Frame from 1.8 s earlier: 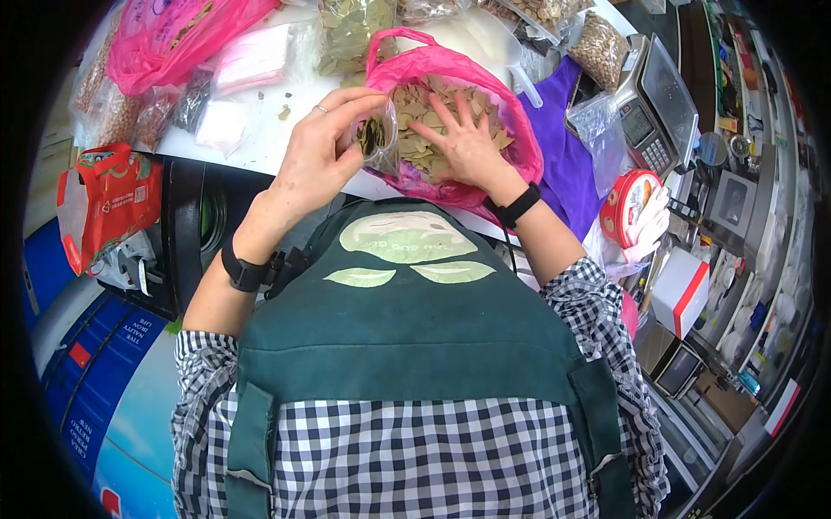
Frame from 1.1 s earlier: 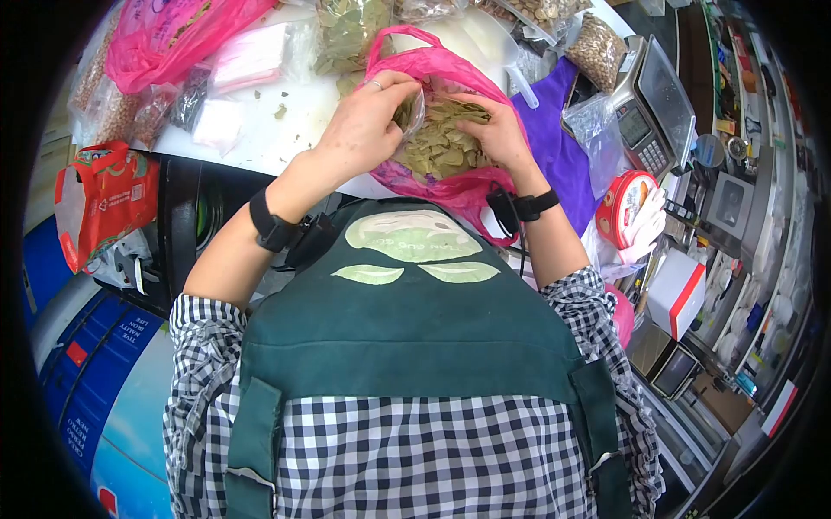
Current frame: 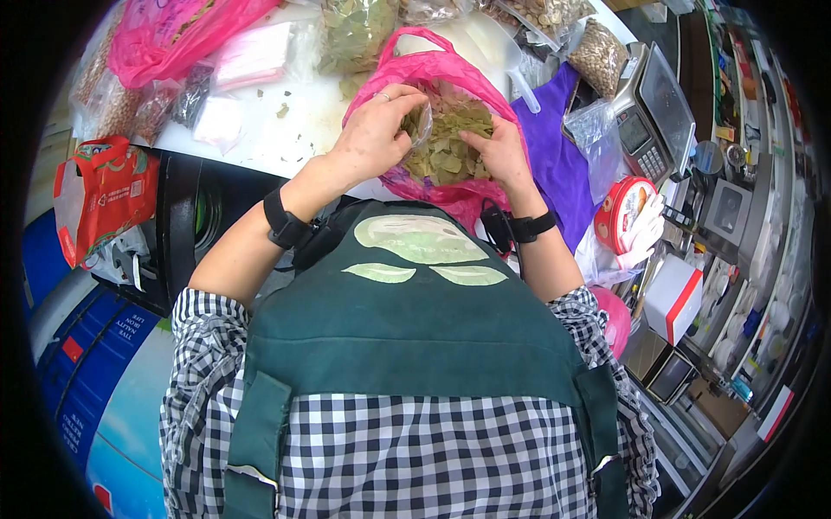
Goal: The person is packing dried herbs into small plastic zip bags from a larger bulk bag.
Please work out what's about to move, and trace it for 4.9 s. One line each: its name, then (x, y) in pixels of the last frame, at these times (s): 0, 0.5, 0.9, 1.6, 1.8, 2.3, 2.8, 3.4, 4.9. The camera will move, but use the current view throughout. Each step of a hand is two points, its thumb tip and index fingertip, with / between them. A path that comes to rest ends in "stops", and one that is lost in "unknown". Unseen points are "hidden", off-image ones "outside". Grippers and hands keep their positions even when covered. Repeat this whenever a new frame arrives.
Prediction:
small clear zip bag of bay leaves: (414, 126) (414, 133) (407, 133) (410, 145) (404, 146) (396, 145) (400, 141) (392, 141) (388, 141)
handful of dried bay leaves: (462, 127) (440, 119) (434, 118) (420, 132) (415, 136) hidden hidden hidden (389, 125)
left hand: (395, 128)/(424, 98) (411, 136)/(425, 99) (403, 130)/(416, 87) (392, 129)/(420, 102) (388, 128)/(419, 101) (389, 129)/(406, 102) (382, 130)/(400, 119) (376, 127)/(398, 101) (371, 134)/(387, 102)
right hand: (459, 133)/(458, 114) (435, 131)/(436, 109) (427, 127)/(424, 121) (410, 144)/(417, 135) (414, 140)/(409, 139) (409, 142)/(413, 140) (403, 125)/(394, 121) (398, 126)/(397, 111) (399, 119)/(401, 106)

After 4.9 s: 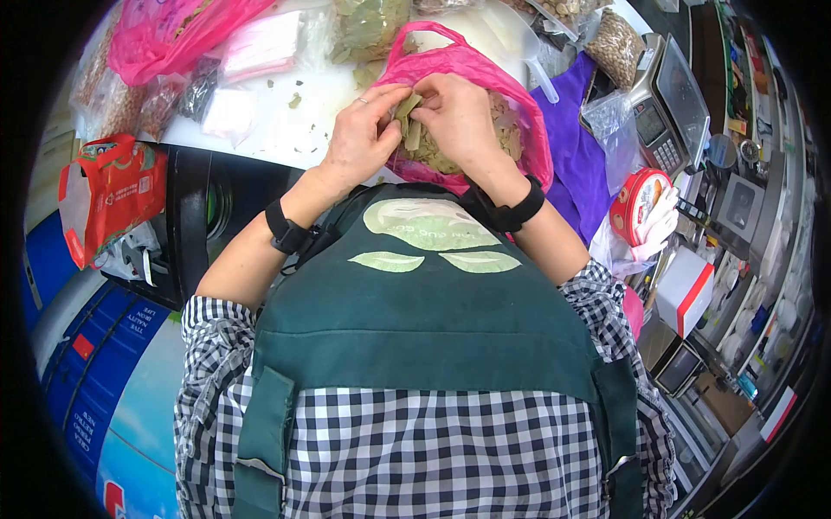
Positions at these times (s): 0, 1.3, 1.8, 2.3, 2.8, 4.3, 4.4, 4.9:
small clear zip bag of bay leaves: (409, 131) (399, 132) (405, 130) (405, 129) (408, 129) (413, 133) (411, 134) (432, 104)
left hand: (391, 123)/(407, 91) (380, 122)/(399, 99) (381, 130)/(401, 108) (390, 118)/(395, 110) (399, 134)/(405, 122) (387, 107)/(375, 108) (393, 103)/(381, 104) (424, 116)/(411, 51)
right hand: (420, 109)/(421, 95) (405, 125)/(403, 113) (422, 110)/(425, 109) (415, 112)/(418, 118) (414, 132)/(428, 128) (438, 139)/(446, 128) (430, 142)/(435, 128) (475, 105)/(475, 100)

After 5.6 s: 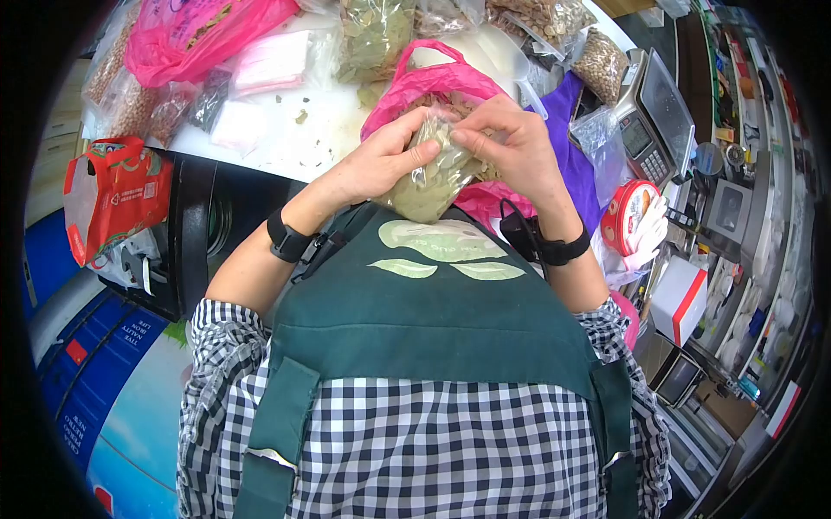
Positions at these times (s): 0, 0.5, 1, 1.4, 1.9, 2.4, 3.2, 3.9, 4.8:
small clear zip bag of bay leaves: (430, 169) (428, 155) (428, 146) (422, 143) (421, 141) (418, 158) (415, 154) stops
left hand: (444, 144)/(457, 126) (432, 100)/(457, 112) (431, 90)/(460, 100) (426, 87)/(457, 92) (412, 89)/(443, 101) (415, 92)/(446, 100) (407, 90)/(435, 96) (418, 99)/(423, 100) (418, 94)/(414, 92)
right hand: (458, 135)/(460, 128) (465, 140)/(467, 122) (464, 136)/(469, 120) (440, 132)/(438, 112) (463, 138)/(472, 128) (437, 127)/(435, 106) (447, 142)/(456, 139) (438, 120)/(447, 112) (435, 113)/(448, 103)

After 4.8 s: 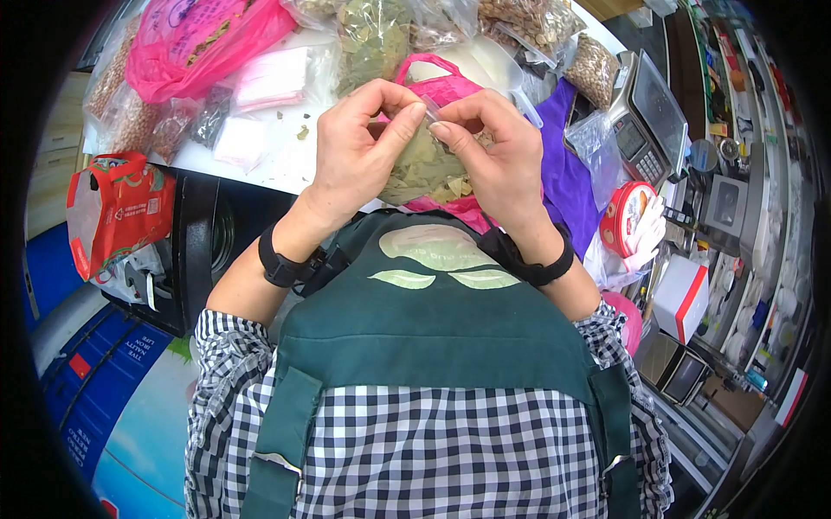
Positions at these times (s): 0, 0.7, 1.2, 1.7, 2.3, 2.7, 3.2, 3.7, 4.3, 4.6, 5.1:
small clear zip bag of bay leaves: (421, 162) (419, 165) (420, 170) (422, 174) (419, 176) (408, 171) (423, 169) (393, 23) outside hidden hidden
left hand: (418, 109)/(414, 107) (409, 112)/(408, 108) (421, 118)/(419, 114) (425, 126)/(422, 119) (416, 140)/(412, 136) (399, 131)/(393, 130) (423, 137)/(416, 134) (370, 25)/(362, 38) outside outside (265, 157)/(265, 146)
right hand: (435, 127)/(448, 117) (436, 127)/(447, 122) (438, 129)/(450, 117) (440, 128)/(451, 122) (454, 148)/(463, 144) (472, 147)/(477, 146) (436, 140)/(452, 139) (500, 95)/(503, 104) (516, 127)/(517, 139) (509, 136)/(510, 146) (460, 150)/(466, 158)

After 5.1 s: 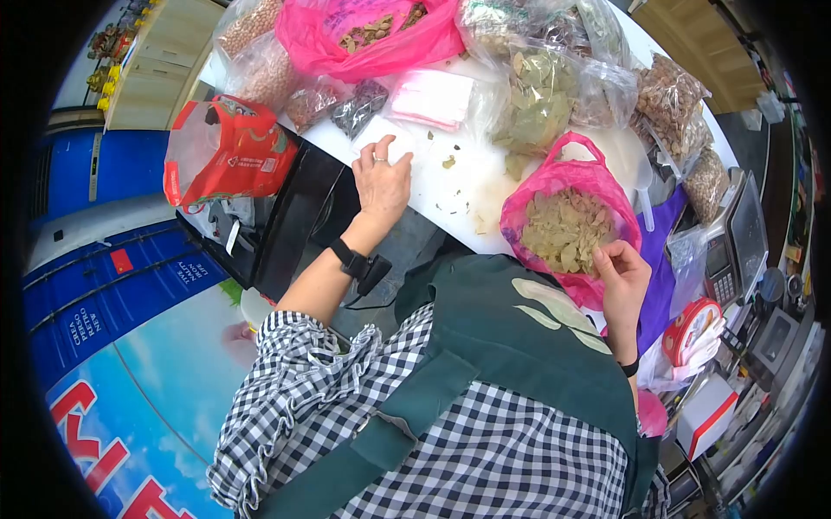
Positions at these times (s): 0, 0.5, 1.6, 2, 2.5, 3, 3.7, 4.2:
empty clear zip bag with red seal line: (387, 138) (387, 138) (393, 151) (374, 124) (506, 167) (561, 228) (586, 264) (580, 253)
left hand: (413, 177)/(417, 167) (400, 157)/(389, 148) (408, 141)/(390, 144) (365, 90)/(356, 109) (466, 98)/(495, 112) (537, 164)/(535, 164) (593, 242)/(582, 255) (584, 235)/(578, 245)
right hand: (595, 250)/(597, 258) (614, 269)/(614, 274) (617, 269)/(617, 274) (614, 261)/(614, 268) (583, 268)/(604, 232) (610, 248)/(605, 255) (580, 257)/(584, 265) (586, 242)/(586, 257)

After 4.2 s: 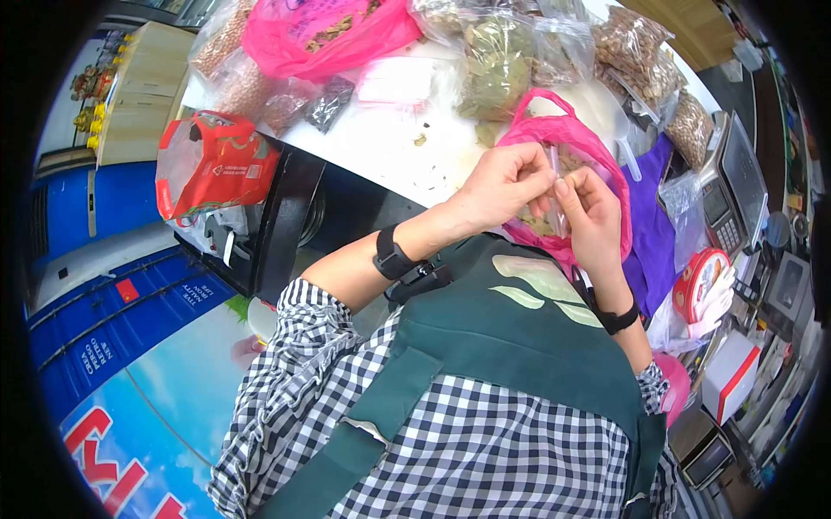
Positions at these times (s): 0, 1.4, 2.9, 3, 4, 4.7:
empty clear zip bag with red seal line: (554, 195) (458, 174) (303, 164) (304, 163) (302, 151) (308, 144)
left hand: (552, 172)/(548, 184) (456, 181)/(453, 183) (202, 158)/(203, 148) (202, 162)/(205, 153) (279, 186)/(284, 184) (215, 152)/(219, 147)
right hand: (555, 179)/(559, 195) (471, 179)/(471, 185) (313, 143)/(317, 150) (313, 144)/(318, 152) (312, 140)/(315, 148) (316, 120)/(322, 128)

